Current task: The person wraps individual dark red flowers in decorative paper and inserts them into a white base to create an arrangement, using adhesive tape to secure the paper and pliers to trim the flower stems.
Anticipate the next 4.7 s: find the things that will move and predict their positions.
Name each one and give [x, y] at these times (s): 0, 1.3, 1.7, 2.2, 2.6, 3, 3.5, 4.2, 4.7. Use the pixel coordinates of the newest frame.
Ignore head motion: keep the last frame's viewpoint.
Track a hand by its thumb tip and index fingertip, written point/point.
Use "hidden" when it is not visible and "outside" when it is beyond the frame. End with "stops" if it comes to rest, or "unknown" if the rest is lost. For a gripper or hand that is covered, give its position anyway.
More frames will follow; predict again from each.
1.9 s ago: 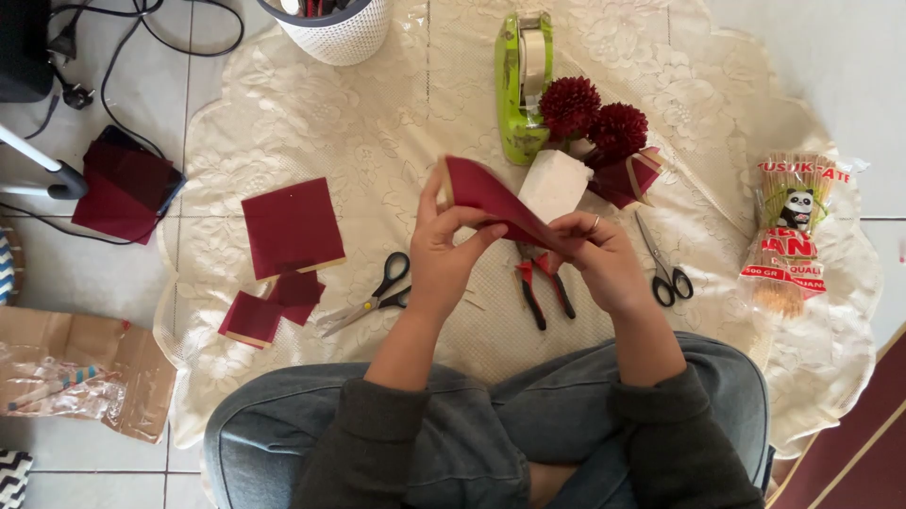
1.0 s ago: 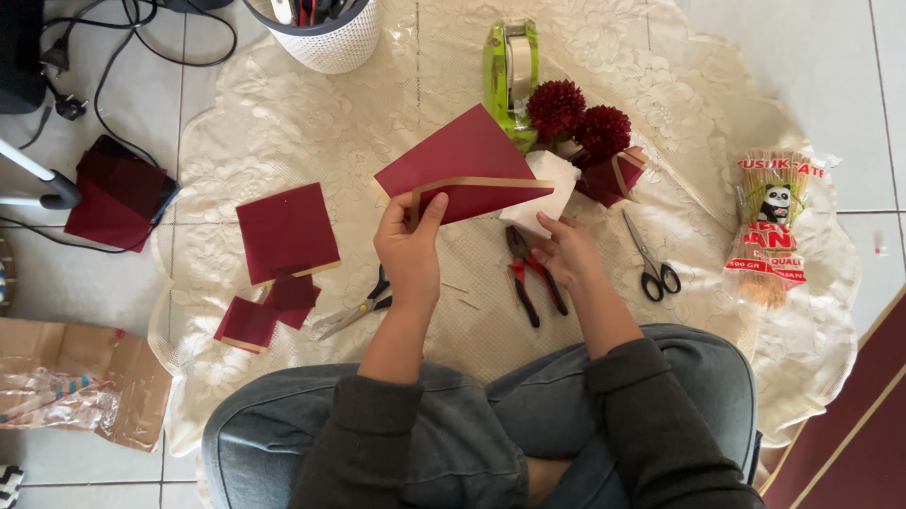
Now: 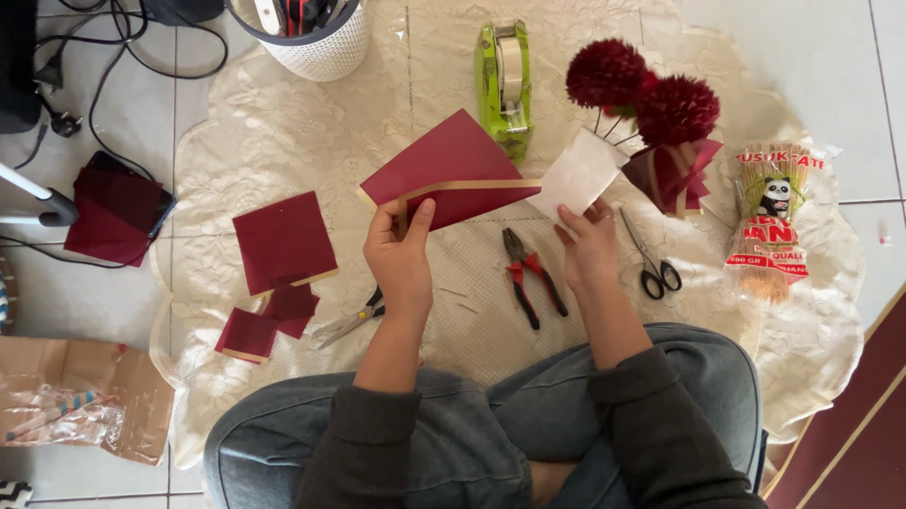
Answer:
burgundy wrapping paper with gold border: [449, 175] [404, 166] [443, 165] [515, 203] [528, 195] [560, 186] [513, 195] [514, 212] [515, 214]
red flower arrangement in white foam base: [623, 139] [617, 147] [609, 161] stops
left hand: [430, 201]/[423, 205] [389, 196]/[382, 206] [427, 198]/[414, 206] [493, 222]/[444, 199] [497, 224]/[445, 187] [551, 280]/[436, 181] [492, 220]/[473, 207] [498, 227]/[470, 214] [494, 228]/[469, 219]
right hand: [555, 203]/[590, 193] [545, 208]/[593, 192] [564, 207]/[600, 221] [530, 219]/[538, 199] [550, 209]/[560, 191] [571, 203]/[584, 191] [561, 203]/[556, 186] [519, 226]/[529, 204] [513, 229]/[525, 212]

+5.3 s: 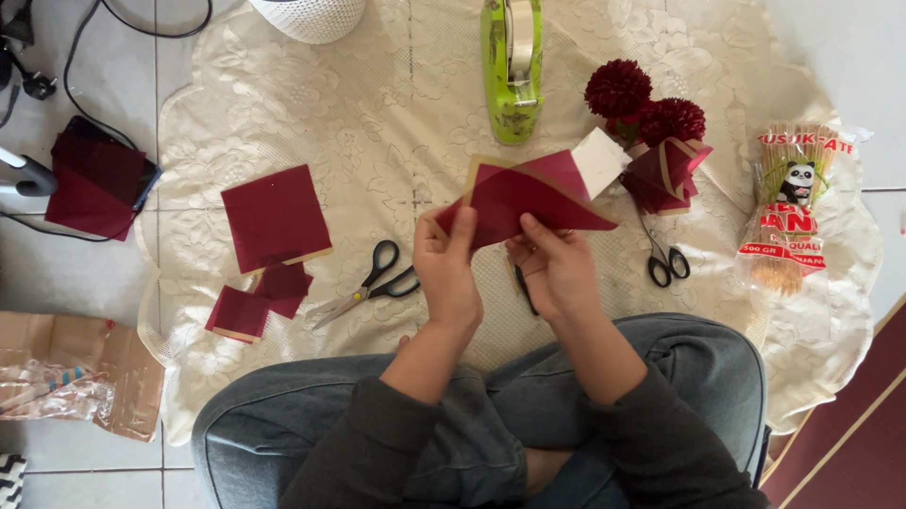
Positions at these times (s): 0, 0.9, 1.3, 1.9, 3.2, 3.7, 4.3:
burgundy wrapping paper with gold border: [525, 198] [517, 198] [507, 192] [510, 189] [524, 187] [523, 188] [509, 198]
left hand: [474, 209]/[460, 208] [493, 216]/[478, 215] [485, 212]/[464, 212] [494, 208]/[472, 214] [512, 214]/[480, 229] stops
right hand: [527, 220]/[532, 208] [519, 231]/[524, 228] [524, 224]/[532, 220] [523, 226]/[538, 221] [529, 222]/[545, 220] stops

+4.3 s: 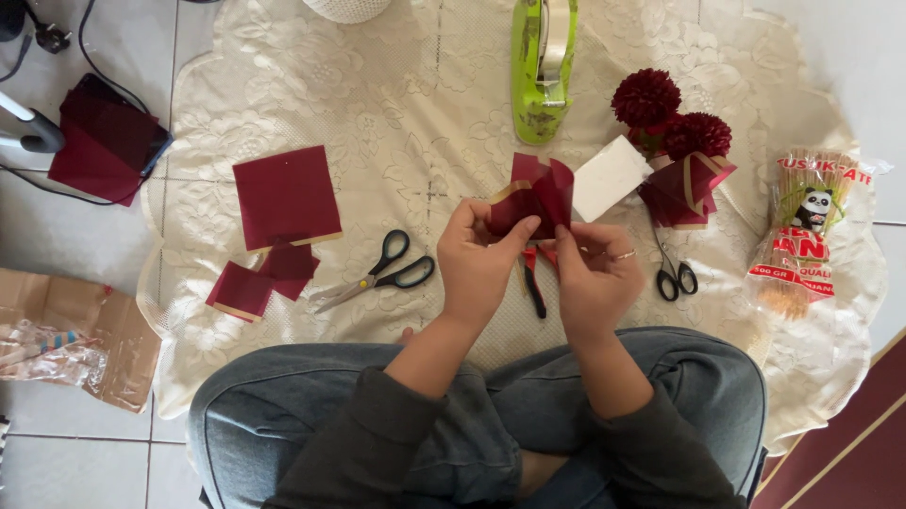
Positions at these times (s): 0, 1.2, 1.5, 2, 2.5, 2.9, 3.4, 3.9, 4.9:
burgundy wrapping paper with gold border: [535, 197] [553, 188] [535, 197] [322, 128] [391, 133] [413, 138] [424, 141] [429, 143] [505, 169]
left hand: [537, 220]/[508, 227] [561, 234]/[544, 202] [546, 222]/[534, 214] [357, 153]/[350, 165] [415, 163]/[404, 160] [431, 164]/[421, 150] [440, 170]/[432, 157] [444, 172]/[438, 168] [521, 201]/[507, 190]
right hand: [554, 227]/[569, 229] [553, 232]/[558, 222] [541, 239]/[548, 224] [513, 281]/[514, 286] [531, 280]/[528, 285] [517, 269]/[512, 279] [511, 276]/[512, 278] [499, 275]/[508, 280] [533, 227]/[534, 216]

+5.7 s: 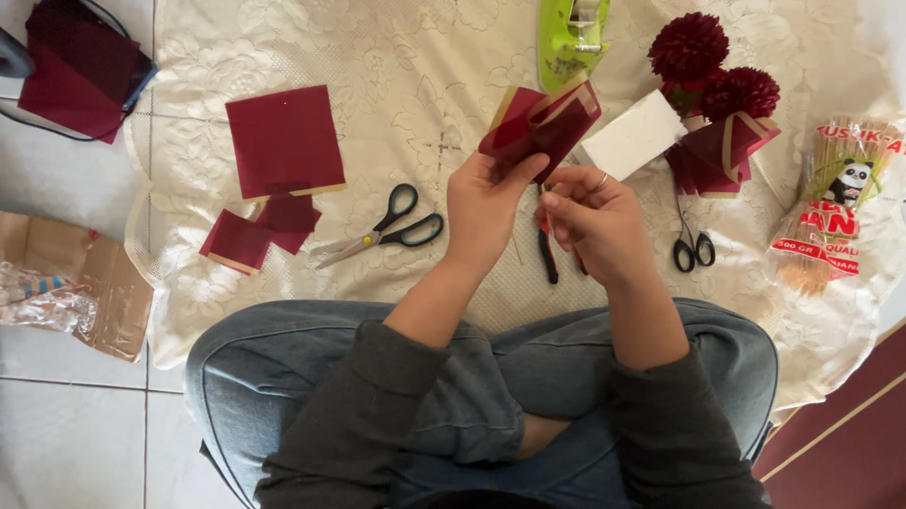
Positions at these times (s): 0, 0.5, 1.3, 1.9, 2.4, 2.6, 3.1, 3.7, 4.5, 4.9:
burgundy wrapping paper with gold border: [541, 130] [560, 127] [554, 125] [511, 95] [495, 78] [495, 77] [492, 83] [546, 118] [572, 137] [575, 137]
short wooden skewer: [545, 206] [555, 199] [558, 207] [526, 186] [516, 176] [518, 174] [517, 181] [551, 199] [565, 220] [571, 226]
left hand: [543, 158]/[528, 134] [566, 175]/[549, 147] [563, 171]/[549, 150] [521, 145]/[514, 116] [512, 131]/[498, 98] [513, 132]/[500, 103] [514, 139]/[499, 109] [555, 170]/[543, 137] [571, 186]/[569, 161] [581, 190]/[574, 158]
right hand: [544, 196]/[551, 177] [559, 186]/[564, 182] [559, 201]/[583, 152] [615, 58]/[610, 61] [592, 32]/[593, 51] [578, 59]/[583, 74] [583, 75]/[592, 87] [586, 204]/[642, 98] [564, 197]/[628, 91] [587, 209]/[607, 120]

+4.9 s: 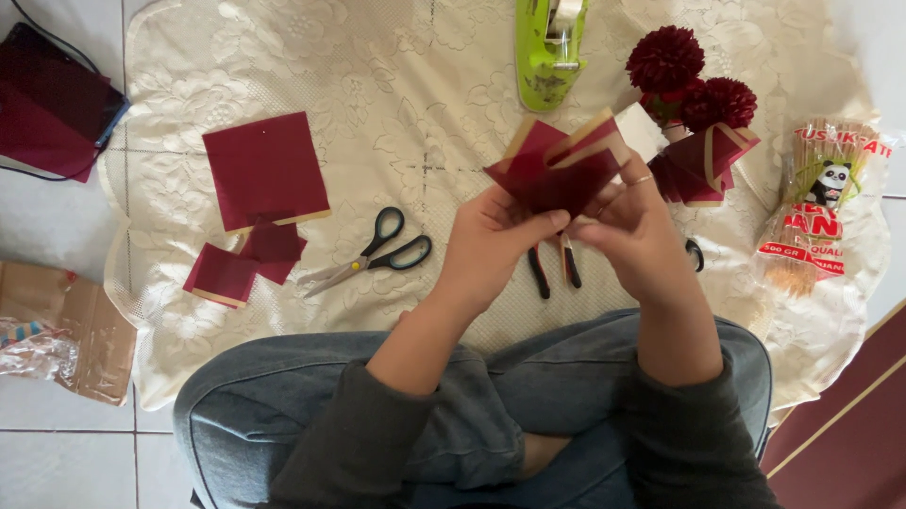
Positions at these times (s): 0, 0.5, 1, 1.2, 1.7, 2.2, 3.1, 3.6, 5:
burgundy wrapping paper with gold border: [561, 164] [550, 161] [548, 161] [550, 163] [540, 163] [549, 165] [541, 195] [543, 169] [580, 197]
short wooden skewer: [562, 254] [558, 253] [557, 249] [562, 253] [567, 254] [569, 258] [576, 270] hidden [580, 295]
left hand: [570, 219]/[561, 185] [558, 213]/[549, 190] [558, 210]/[545, 185] [561, 214]/[552, 189] [558, 209]/[547, 186] [569, 233]/[552, 202] [571, 241]/[561, 235] [556, 218]/[530, 157] [579, 259]/[552, 136]
right hand: [577, 236]/[592, 144] [611, 177]/[536, 188] [558, 253]/[570, 149] [552, 230]/[572, 153] [558, 216]/[577, 158] [558, 232]/[595, 160] [571, 243]/[554, 232] [576, 227]/[636, 157] [577, 276]/[562, 229]

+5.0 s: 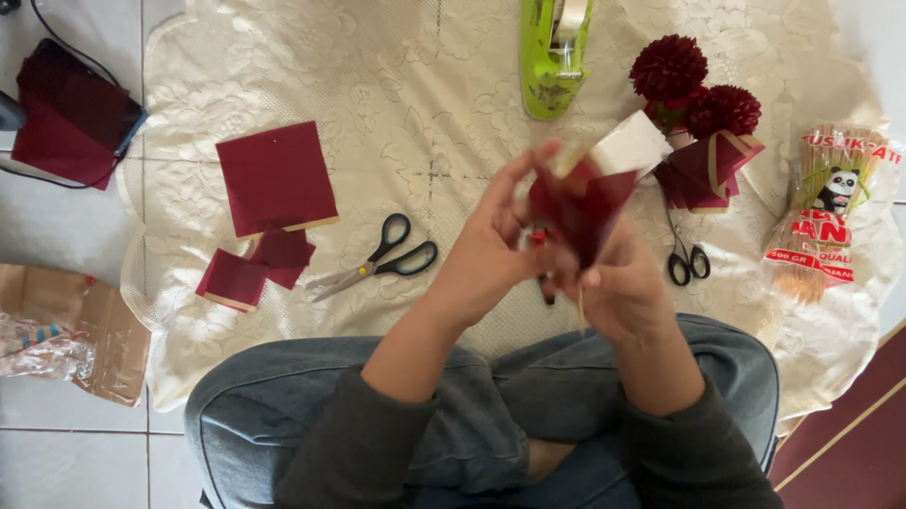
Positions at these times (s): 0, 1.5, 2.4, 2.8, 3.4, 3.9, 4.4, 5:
burgundy wrapping paper with gold border: [580, 205] [557, 171] [577, 282] outside outside outside outside outside
red flower arrangement in white foam base: [671, 130] [671, 130] [671, 130] [671, 130] [688, 162] [504, 298] [504, 348] [531, 378]
short wooden skewer: [580, 301] hidden hidden [771, 243] outside [741, 456] outside [597, 479]
left hand: [578, 266]/[552, 146] [577, 250]/[530, 174] [572, 310]/[584, 186] [594, 207]/[563, 178] [664, 252]/[591, 196] [552, 383]/[447, 316] [548, 437]/[452, 347] [570, 471]/[480, 374]
right hand: [578, 283]/[563, 236] [567, 233]/[660, 182] [588, 334]/[548, 277] [810, 231]/[799, 201] outside outside outside [615, 492]/[658, 508]

